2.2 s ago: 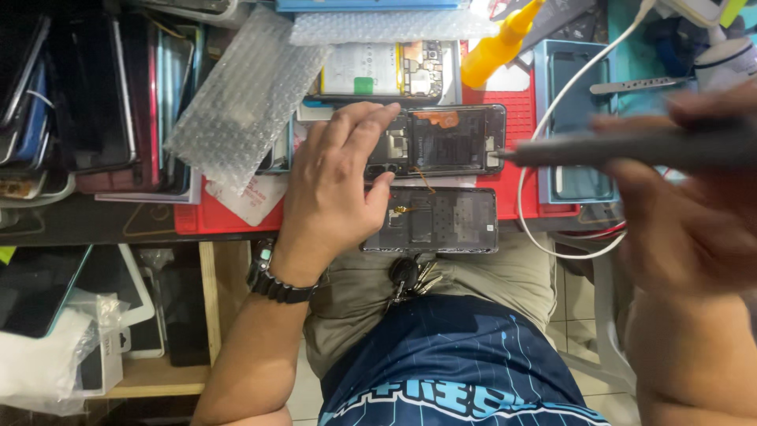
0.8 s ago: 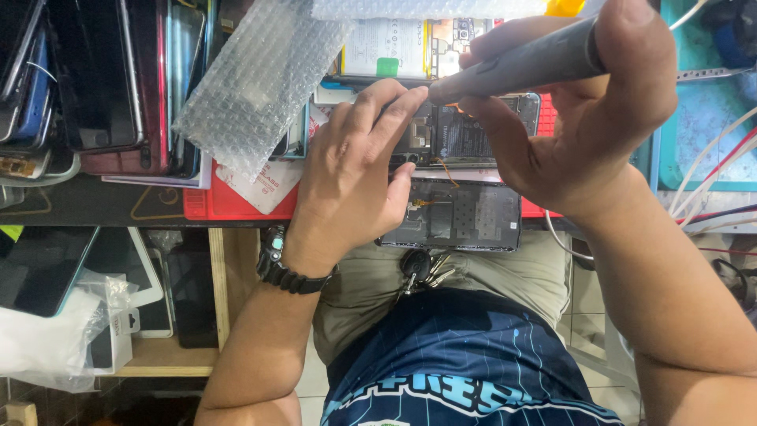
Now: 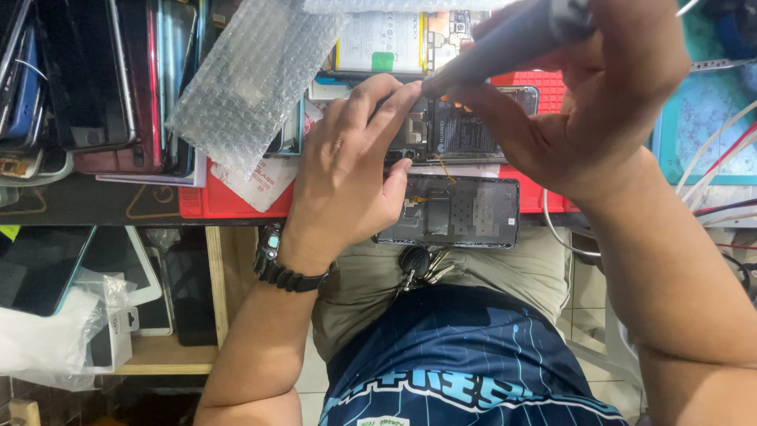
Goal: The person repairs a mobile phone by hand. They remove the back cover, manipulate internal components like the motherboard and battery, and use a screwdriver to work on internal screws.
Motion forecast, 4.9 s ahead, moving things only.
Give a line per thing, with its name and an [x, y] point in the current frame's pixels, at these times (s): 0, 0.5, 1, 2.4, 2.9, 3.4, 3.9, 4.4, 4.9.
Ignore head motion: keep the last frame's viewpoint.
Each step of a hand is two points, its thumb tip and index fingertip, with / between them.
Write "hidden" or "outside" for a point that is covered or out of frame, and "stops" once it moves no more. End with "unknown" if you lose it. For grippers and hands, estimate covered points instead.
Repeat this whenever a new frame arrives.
gray pen-shaped screwdriver: [503, 50] [491, 53] [497, 51] [755, 146] outside [749, 127] [755, 127] outside outside
left hand: [405, 165]/[413, 84] [403, 165]/[414, 86] [403, 163]/[412, 91] [414, 159]/[420, 88] [417, 159]/[422, 91] [416, 156]/[417, 94] [436, 148]/[432, 115] [643, 128]/[637, 128] [651, 129]/[647, 132]
right hand: [473, 92]/outside [483, 84]/outside [477, 73]/outside outside outside outside outside outside outside

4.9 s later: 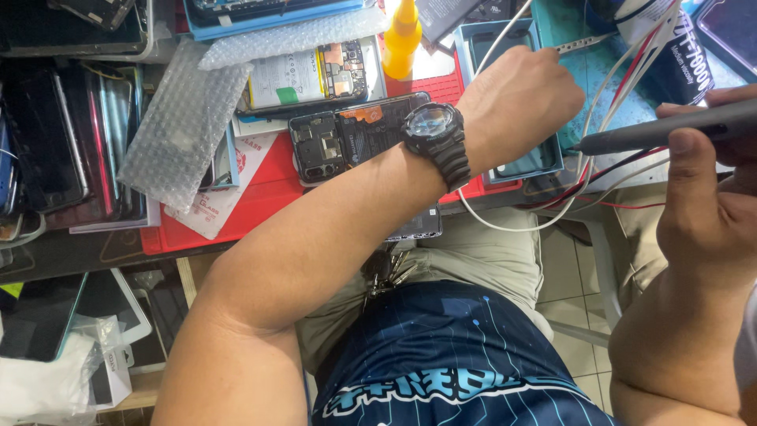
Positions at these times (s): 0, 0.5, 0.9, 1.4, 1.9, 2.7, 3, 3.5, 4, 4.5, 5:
gray pen-shaped screwdriver: [674, 130] [600, 109] [399, 113] [353, 134] [366, 114] [370, 123] [352, 153] [358, 184] [325, 198] [329, 204] [444, 142]
left hand: [548, 108]/[547, 112] [406, 72]/[397, 65] [295, 186]/[268, 182] [297, 184]/[264, 186] [300, 177]/[268, 185] [323, 179]/[297, 127] [323, 178]/[292, 123] [319, 181]/[294, 122] [315, 180]/[292, 127] [314, 180]/[293, 127] [301, 184]/[294, 133]
right hand: [686, 145]/[700, 130] [672, 135]/[637, 102] [419, 127]/[410, 80] [358, 137]/[366, 83] [362, 141]/[391, 76] [372, 149]/[374, 71] [363, 172]/[342, 126] [354, 188]/[356, 164] [331, 197]/[299, 181] [329, 199]/[301, 185] [402, 158]/[387, 113]

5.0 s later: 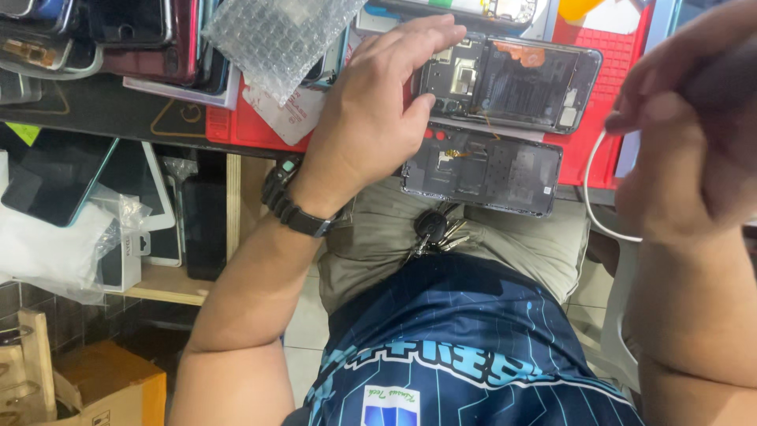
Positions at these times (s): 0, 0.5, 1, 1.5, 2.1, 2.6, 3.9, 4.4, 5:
gray pen-shaped screwdriver: [710, 89] [580, 90] [577, 87] [572, 84] [584, 74] [593, 83] [577, 78] outside outside
opened black phone with orange flex cable: [509, 80] [501, 85] [500, 84] [507, 83] [505, 80] [521, 71] [522, 72] [579, 64] [579, 64]
left hand: [426, 98]/[459, 27] [429, 104]/[455, 36] [433, 112]/[454, 38] [431, 115]/[456, 30] [431, 112]/[408, 71] [450, 104]/[449, 56] [458, 107]/[428, 28] [463, 110]/[495, 48] [572, 133]/[582, 102]
right hand: [601, 99]/[662, 24] [543, 137]/[571, 58] [542, 133]/[569, 62] [542, 135]/[575, 59] [547, 132]/[583, 48] [544, 129]/[604, 46] [549, 134]/[584, 40] outside outside

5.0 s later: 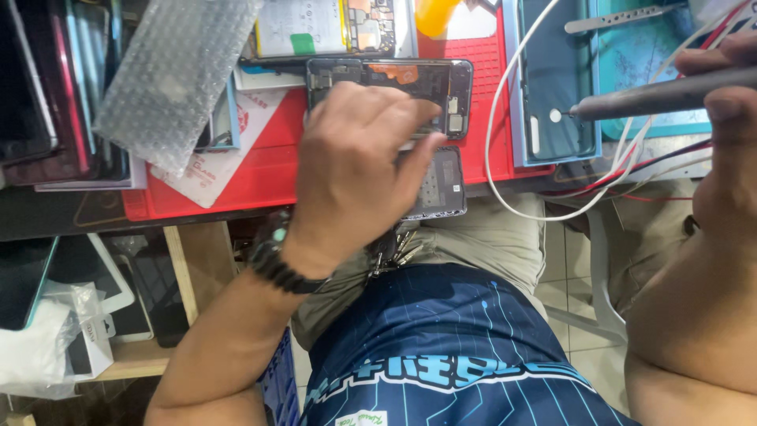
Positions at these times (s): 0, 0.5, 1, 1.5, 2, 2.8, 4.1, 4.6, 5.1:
gray pen-shaped screwdriver: [668, 97] [620, 71] [597, 52] [573, 61] [645, 71] [684, 86] [720, 150] [699, 141] [683, 108]
left hand: [433, 137]/[427, 109] [469, 125]/[466, 110] [420, 137]/[432, 88] [416, 138]/[427, 94] [419, 130]/[423, 86] [325, 103]/[318, 97] [585, 122]/[583, 124] [601, 115]/[605, 112] [536, 71]/[529, 57]
right hand: [737, 111]/[710, 99] [612, 101]/[705, 54] [531, 89]/[708, 5] [514, 91]/outside [619, 98]/[737, 35] [686, 103]/[707, 78] outside/[753, 161] outside/[734, 163] [737, 152]/[722, 134]

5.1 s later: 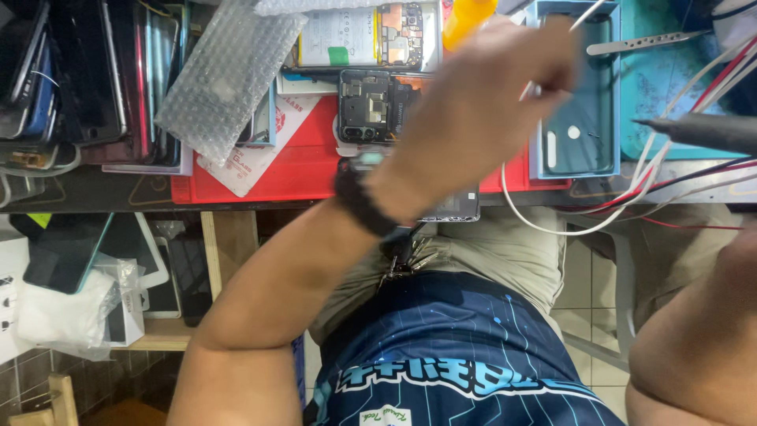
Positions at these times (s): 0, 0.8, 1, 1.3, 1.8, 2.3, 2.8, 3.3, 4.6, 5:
gray pen-shaped screwdriver: [707, 131] [465, 67] [473, 68] [454, 60] [445, 52] [447, 45] [433, 53] [385, 64] [710, 141] [738, 171]
left hand: [557, 87]/[550, 73] [363, 118]/[331, 122] [364, 117]/[328, 123] [364, 113]/[328, 117] [377, 109]/[334, 91] [361, 113]/[355, 88] [361, 112]/[356, 87] [359, 113]/[354, 88] [489, 129]/[492, 126] [609, 133]/[603, 136]
right hand: outside/[747, 160] [441, 64]/[464, 36] [438, 68]/[461, 40] [437, 74]/[511, 6] [436, 65]/[493, 11] [427, 71]/outside [418, 75]/outside [385, 79]/[382, 16] outside outside

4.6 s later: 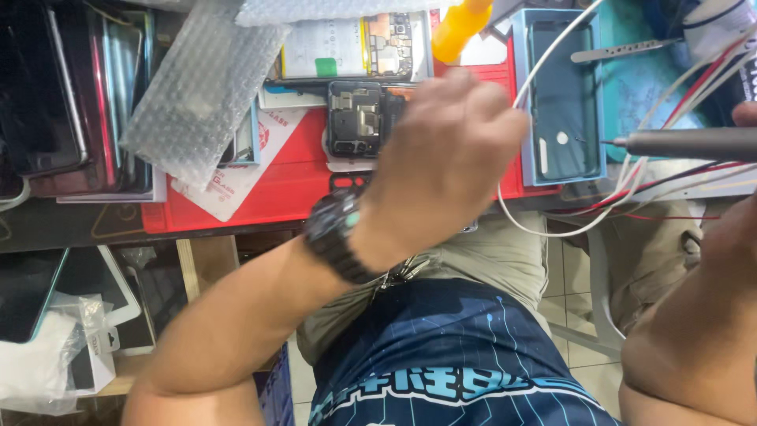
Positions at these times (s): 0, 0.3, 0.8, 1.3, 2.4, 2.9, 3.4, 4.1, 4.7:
gray pen-shaped screwdriver: [692, 143] [716, 171] [705, 158] hidden [457, 93] [445, 98] [451, 104] [439, 102] [415, 81]
left hand: [503, 140]/[506, 137] [606, 139]/[600, 141] [605, 138]/[605, 126] [379, 119]/[369, 100] [338, 158]/[305, 175] [340, 160]/[302, 180] [335, 156]/[299, 177] [332, 155]/[300, 174] [320, 152]/[309, 142]
right hand: outside/[745, 142] outside/[754, 179] [753, 210]/[737, 188] unknown

